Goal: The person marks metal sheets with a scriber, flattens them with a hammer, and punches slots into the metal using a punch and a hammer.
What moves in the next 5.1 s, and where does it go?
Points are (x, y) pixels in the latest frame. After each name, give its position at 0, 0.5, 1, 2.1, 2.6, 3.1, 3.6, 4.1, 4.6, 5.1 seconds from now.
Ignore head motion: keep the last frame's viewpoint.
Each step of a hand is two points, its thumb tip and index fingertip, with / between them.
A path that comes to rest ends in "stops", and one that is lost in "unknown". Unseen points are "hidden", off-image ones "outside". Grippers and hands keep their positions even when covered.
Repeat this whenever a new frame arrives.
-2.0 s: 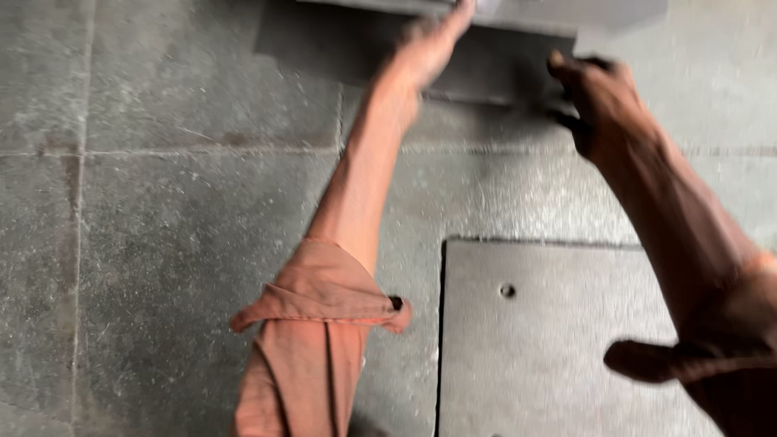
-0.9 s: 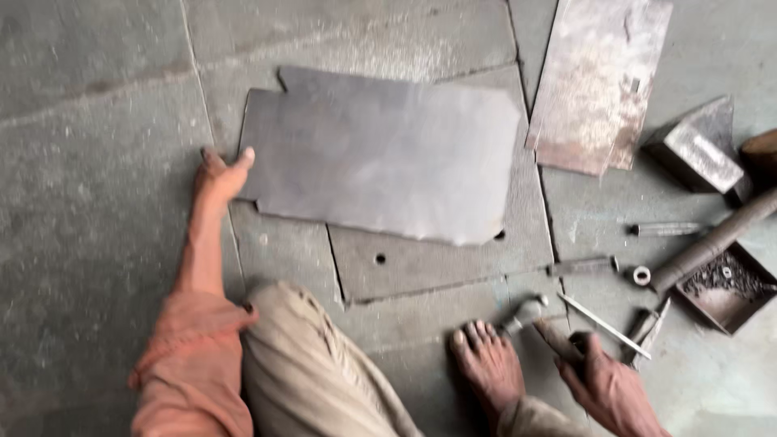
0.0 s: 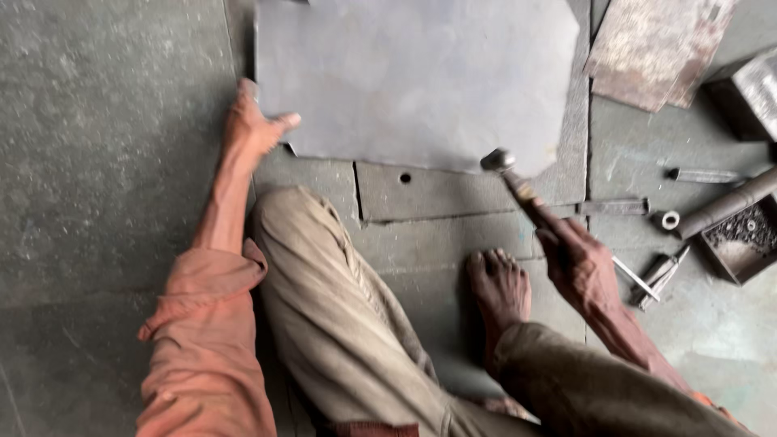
notched grey metal sheet: (415, 73) (403, 85) (374, 95) (373, 108) (368, 104) (378, 82) (484, 29) (457, 66) (471, 67) (483, 48)
ball-peen hammer: (532, 204) (559, 217) (574, 208) (582, 102) (585, 94) (609, 210) (653, 261) (545, 196) (555, 219) (428, 79)
left hand: (297, 119)/(241, 76) (288, 129)/(241, 93) (266, 141)/(228, 114) (261, 163)/(223, 141) (260, 164)/(217, 137) (236, 81)/(227, 84) (457, 203)/(487, 125) (446, 218)/(469, 123) (453, 210)/(480, 125) (487, 238)/(476, 183)
right hand: (542, 238)/(543, 206) (565, 245)/(567, 218) (579, 241)/(582, 214) (601, 139)/(598, 110) (596, 133)/(598, 95) (617, 250)/(621, 213) (648, 290)/(669, 259) (552, 231)/(548, 206) (557, 260)/(551, 229) (448, 101)/(440, 85)

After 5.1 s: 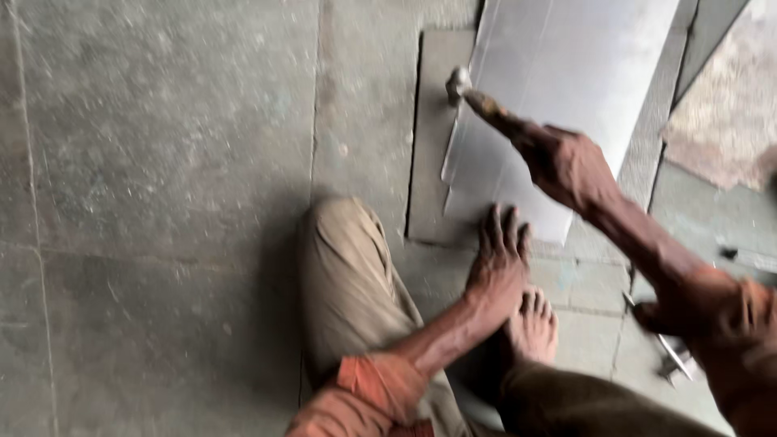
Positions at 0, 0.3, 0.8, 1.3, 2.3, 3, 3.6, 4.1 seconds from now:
notched grey metal sheet: (559, 97) (555, 106) (563, 119) (562, 120) (559, 116) (561, 93) (566, 46) (579, 128)
ball-peen hammer: (504, 121) (509, 127) (507, 161) (507, 176) (517, 183) (524, 197) (623, 310) (647, 334)
left hand: (526, 279)/(524, 224) (516, 259)/(526, 220) (520, 263)/(528, 222) (521, 253)/(535, 217) (552, 269)/(530, 200) (541, 272)/(533, 207) (464, 95)/(435, 98) (505, 181)/(485, 166)
right hand: (520, 146)/(514, 129) (525, 154)/(516, 124) (533, 182)/(526, 178) (543, 200)/(525, 186) (547, 211)/(533, 197) (553, 221)/(538, 205) (612, 274)/(614, 253) (650, 239)/(661, 225)

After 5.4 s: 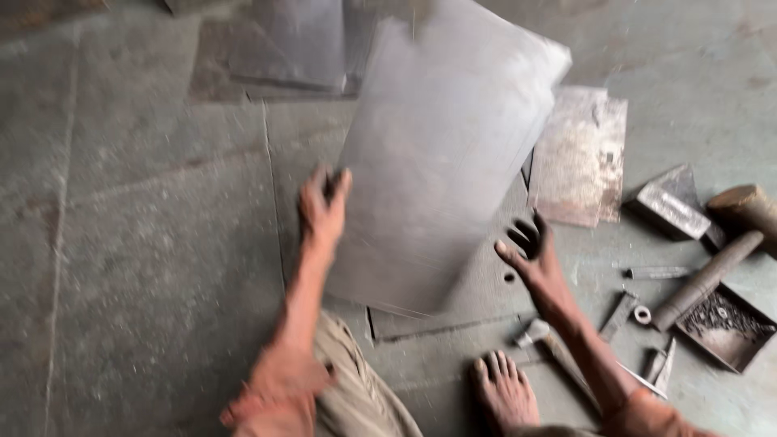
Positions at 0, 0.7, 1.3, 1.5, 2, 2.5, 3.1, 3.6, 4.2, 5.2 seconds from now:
notched grey metal sheet: (437, 158) (488, 198) (482, 204) (415, 174) (389, 180) (404, 180) (398, 183) (400, 175) (389, 184) (389, 184)
ball-peen hammer: (563, 362) (563, 362) (563, 362) (563, 362) (563, 362) (563, 362) (563, 362) (563, 362) (565, 343) (552, 287)
thin pointed steel punch: (641, 379) (641, 379) (641, 379) (641, 379) (683, 329) (545, 275) (481, 302) (391, 211) (427, 194) (439, 216)
small steel nut: (642, 316) (642, 316) (642, 316) (642, 316) (642, 316) hidden hidden (490, 228) hidden hidden
left hand: (349, 170)/(339, 183) (457, 211)/(406, 156) (410, 220)/(409, 216) (373, 221)/(375, 216) (381, 233)/(396, 241) (372, 219)/(384, 226) (377, 239)/(391, 243) (404, 218)/(410, 214) (440, 201)/(446, 205) (453, 219)/(458, 212)
right hand: (502, 247)/(533, 211) (500, 163)/(509, 151) (549, 132)/(562, 99) (696, 165)/(693, 149) (647, 342)/(649, 339) (550, 298)/(547, 276) (509, 322)/(513, 316) (506, 211)/(500, 225) (575, 383)/(606, 379) (564, 302)/(574, 300)

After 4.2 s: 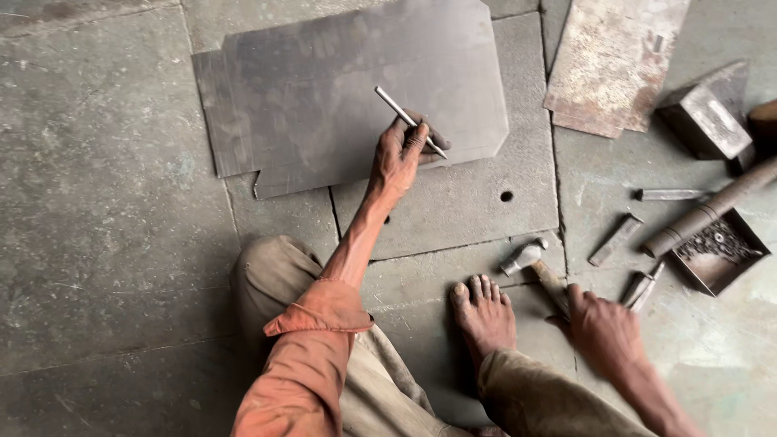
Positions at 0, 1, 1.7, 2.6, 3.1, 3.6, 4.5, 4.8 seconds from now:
notched grey metal sheet: (354, 97) (354, 97) (447, 83) (473, 77) stops
ball-peen hammer: (552, 289) (551, 235) (514, 312) (514, 312) (710, 239) (540, 245) (607, 221) (541, 277)
thin pointed steel punch: (410, 121) (427, 156) (241, 143) (396, 130) (456, 154) (415, 150) (458, 167) (409, 134)
left hand: (423, 124)/(430, 129) (440, 151)/(448, 141) (251, 133)/(261, 133) (410, 138)/(415, 144) (441, 166)/(460, 146) (432, 148)/(434, 146) (442, 167)/(458, 140) (424, 151)/(420, 151)
right hand: (551, 317)/(581, 312) (558, 246)/(566, 240) (595, 109)/(584, 110) (544, 306)/(551, 301) (613, 293)/(627, 259) (579, 285)/(580, 266) (591, 273)/(617, 239) (544, 310)/(548, 310)

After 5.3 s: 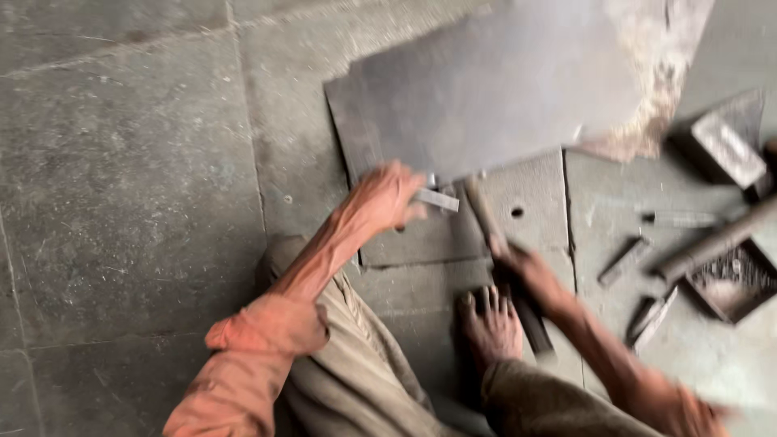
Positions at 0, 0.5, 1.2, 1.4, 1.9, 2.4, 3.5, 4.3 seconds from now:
notched grey metal sheet: (486, 87) (475, 109) (477, 89) (484, 106) (485, 97) (375, 128) (379, 144) outside
ball-peen hammer: (498, 249) (479, 221) (488, 203) (492, 224) (548, 268) (533, 246) (494, 244) (559, 304)
thin pointed steel punch: (431, 198) (367, 302) stops
left hand: (415, 215)/(408, 205) (406, 209)/(443, 152) (410, 194)/(446, 134) (410, 188)/(431, 138) (354, 123)/(345, 115) (419, 201)/(451, 153) (430, 195)/(456, 152) outside
right hand: (502, 252)/(495, 253) (503, 251)/(491, 223) (502, 235)/(495, 203) (508, 247)/(502, 215) (554, 305)/(561, 275) (551, 286)/(560, 258) (514, 270)/(505, 236) (435, 332)/(435, 330)

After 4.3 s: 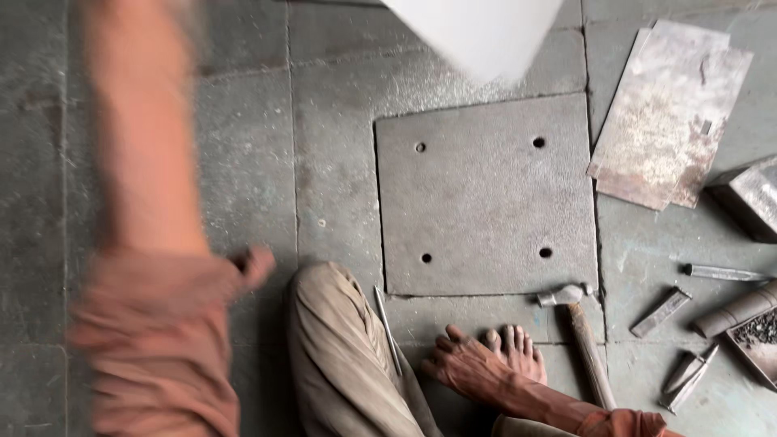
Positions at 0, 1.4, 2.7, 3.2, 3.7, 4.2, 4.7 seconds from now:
notched grey metal sheet: (480, 27) (404, 143) (404, 143) (404, 143) (404, 143) (430, 143) (536, 128)
ball-peen hammer: (588, 350) (588, 350) (588, 350) (619, 306) (638, 237) (547, 350) (547, 350)
thin pointed steel punch: (387, 330) (427, 228) (441, 166) (481, 195) (498, 192) (289, 163) (402, 187)
left hand: outside (409, 253)/(407, 251) (449, 160)/(460, 156) (464, 196)/(485, 188) (479, 216)/(493, 199) (299, 165)/(290, 175) (409, 199)/(405, 207)
right hand: (446, 371)/(447, 369) (531, 218)/(527, 215) (559, 253)/(565, 259) (638, 379)/(658, 343) (616, 370)/(626, 349) (545, 213)/(528, 220) (663, 172)/(641, 184)

